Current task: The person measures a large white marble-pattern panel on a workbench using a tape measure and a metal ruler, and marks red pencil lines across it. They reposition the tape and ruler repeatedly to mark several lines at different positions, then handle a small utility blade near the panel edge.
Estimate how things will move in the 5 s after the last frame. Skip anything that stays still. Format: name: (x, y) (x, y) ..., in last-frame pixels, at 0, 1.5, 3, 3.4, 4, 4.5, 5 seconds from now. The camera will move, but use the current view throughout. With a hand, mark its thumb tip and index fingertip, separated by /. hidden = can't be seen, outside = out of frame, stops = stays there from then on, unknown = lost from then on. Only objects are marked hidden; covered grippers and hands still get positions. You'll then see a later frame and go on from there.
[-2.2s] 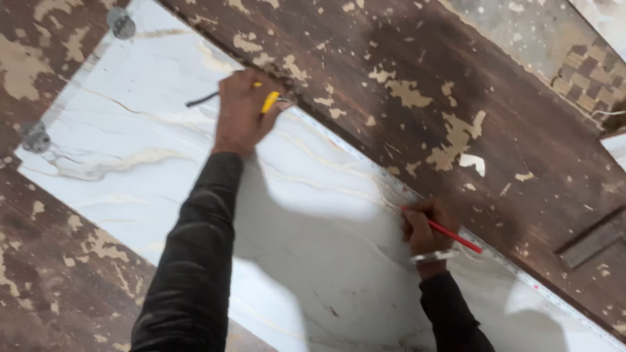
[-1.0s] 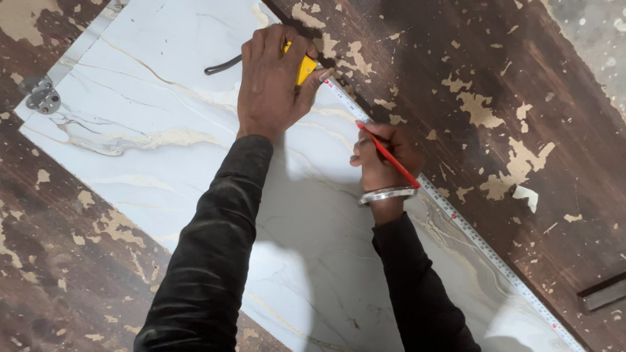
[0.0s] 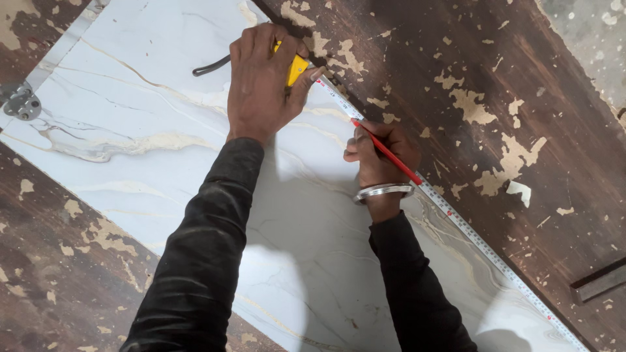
yellow and white tape measure: (292, 66) (374, 201) outside outside outside outside outside
red pencil: (387, 152) outside outside outside outside outside outside
left hand: (320, 71)/(300, 54) (398, 207)/(400, 175) outside outside outside outside outside
right hand: (363, 130)/(363, 126) outside outside outside outside outside outside

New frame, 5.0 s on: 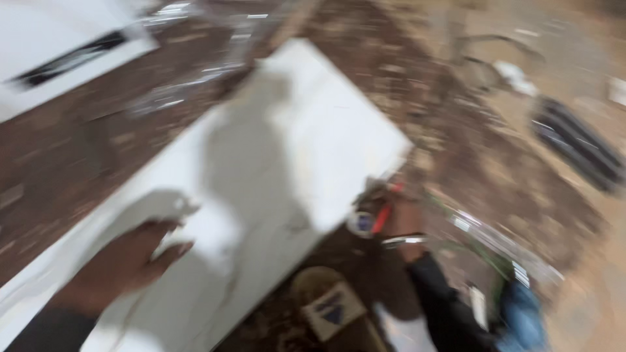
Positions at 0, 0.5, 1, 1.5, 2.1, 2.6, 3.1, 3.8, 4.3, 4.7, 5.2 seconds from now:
red pencil: (385, 210) (219, 180) (228, 172) (234, 161) (131, 205) (115, 204) (128, 209) (110, 208) (109, 208) (103, 204) (142, 234)
metal try square ruler: hidden (82, 115) (78, 129) (14, 203) (107, 283) (112, 280) (115, 280) (118, 276) (116, 277) (115, 277) (120, 276)
left hand: (191, 247)/(186, 223) (97, 135)/(41, 121) (67, 133)/(6, 120) outside (7, 224)/outside (12, 225)/(4, 225) (19, 226)/(12, 227) (21, 224)/(18, 225) stops
right hand: (369, 201)/(371, 194) (193, 195)/(180, 163) (208, 190)/(198, 157) (211, 162)/(204, 143) (103, 212)/(115, 219) (94, 196)/(94, 214) (102, 200)/(108, 219) (85, 218)/(85, 219) (84, 219)/(83, 219) (78, 215)/(77, 214) (122, 248)/(127, 250)

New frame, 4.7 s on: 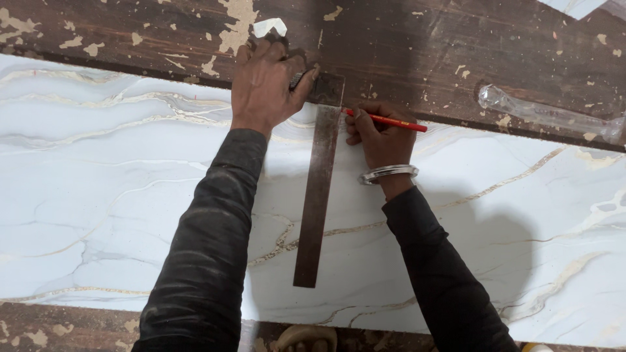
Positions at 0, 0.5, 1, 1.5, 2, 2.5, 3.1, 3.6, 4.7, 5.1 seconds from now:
red pencil: (385, 120) (376, 176) (412, 116) (411, 124) (255, 94) (256, 95) (253, 104) (258, 96) (274, 133) (286, 136)
metal try square ruler: (318, 182) (319, 183) (319, 182) (177, 154) (188, 161) (194, 162) (190, 161) (193, 162) (154, 142) (109, 128)
left hand: (325, 64)/(308, 53) (322, 65)/(309, 51) (324, 63)/(312, 53) (160, 30)/(159, 17) (164, 28)/(159, 22) (176, 35)/(169, 28) (172, 30)/(161, 24) (175, 35)/(165, 31) (117, 17)/(108, 4) unknown
right hand: (357, 104)/(353, 101) (347, 167)/(344, 169) (384, 97)/(377, 98) (377, 111)/(371, 115) (233, 83)/(228, 82) (235, 85)/(231, 84) (233, 98)/(227, 97) (235, 92)/(231, 93) (257, 122)/(250, 124) (270, 126)/(264, 124)

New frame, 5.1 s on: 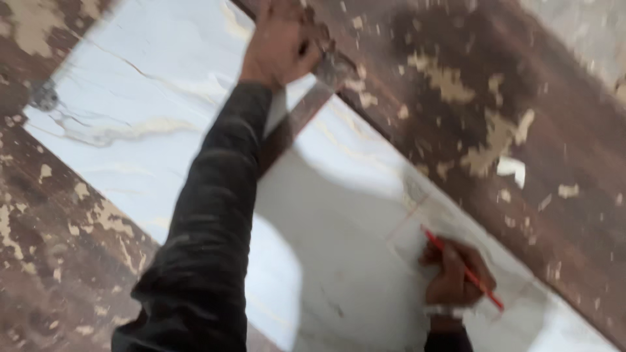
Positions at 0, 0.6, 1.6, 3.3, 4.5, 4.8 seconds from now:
red pencil: (463, 268) (380, 151) (337, 157) (385, 237) outside outside
metal try square ruler: (331, 172) (292, 122) (294, 124) (295, 122) outside outside
right hand: (452, 248)/(442, 238) (364, 139)/(359, 132) (320, 148)/(316, 138) (366, 211)/(364, 210) outside outside

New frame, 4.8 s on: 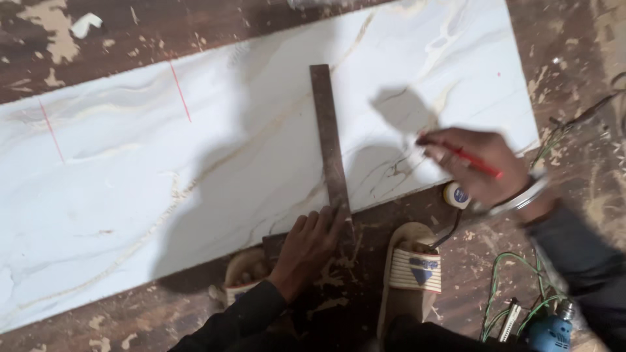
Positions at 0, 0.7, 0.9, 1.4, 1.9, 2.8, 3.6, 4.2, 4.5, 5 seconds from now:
red pencil: (461, 156) (383, 206) (384, 210) (386, 215) (367, 146) (391, 209) (347, 78) (395, 161) (416, 201) (411, 204)
metal try square ruler: (331, 152) (312, 141) (313, 141) (316, 148) (314, 139) (314, 140) (317, 147) (316, 146) (331, 138) (337, 134)
left hand: (326, 234)/(340, 202) (323, 232)/(334, 202) (325, 234)/(337, 202) (322, 231)/(331, 204) (319, 233)/(332, 204) (323, 230)/(332, 203) (320, 234)/(333, 204) (319, 239)/(334, 205) (335, 227)/(349, 198) (346, 224)/(356, 194)
right hand: (429, 150)/(418, 139) (373, 198)/(356, 204) (372, 204)/(359, 206) (363, 215)/(360, 210) (342, 149)/(339, 146) (370, 212)/(367, 206) (320, 80)/(320, 83) (369, 159)/(366, 161) (392, 200)/(387, 198) (387, 203)/(384, 201)

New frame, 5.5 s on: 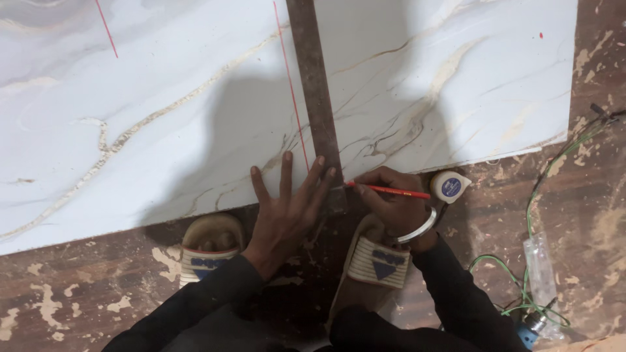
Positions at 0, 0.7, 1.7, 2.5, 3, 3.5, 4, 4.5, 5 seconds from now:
red pencil: (388, 190) (383, 115) (379, 89) (417, 186) (412, 188) (410, 186) (409, 183) (437, 206) (412, 192)
metal try square ruler: (316, 96) (318, 93) (317, 96) (333, 91) stops
left hand: (310, 201)/(328, 169) (315, 204)/(329, 169) (314, 205)/(328, 170) (329, 201)/(345, 168) (333, 199)/(351, 166) (334, 198)/(352, 165) (334, 198)/(351, 166) (330, 196)/(349, 164) (329, 198)/(348, 165)
right hand: (360, 187)/(358, 181) (351, 116)/(350, 115) (345, 90)/(346, 95) (387, 182)/(383, 175) (385, 184)/(381, 177) (383, 181)/(378, 177) (380, 180)/(378, 177) (409, 199)/(406, 192) (385, 186)/(381, 179)

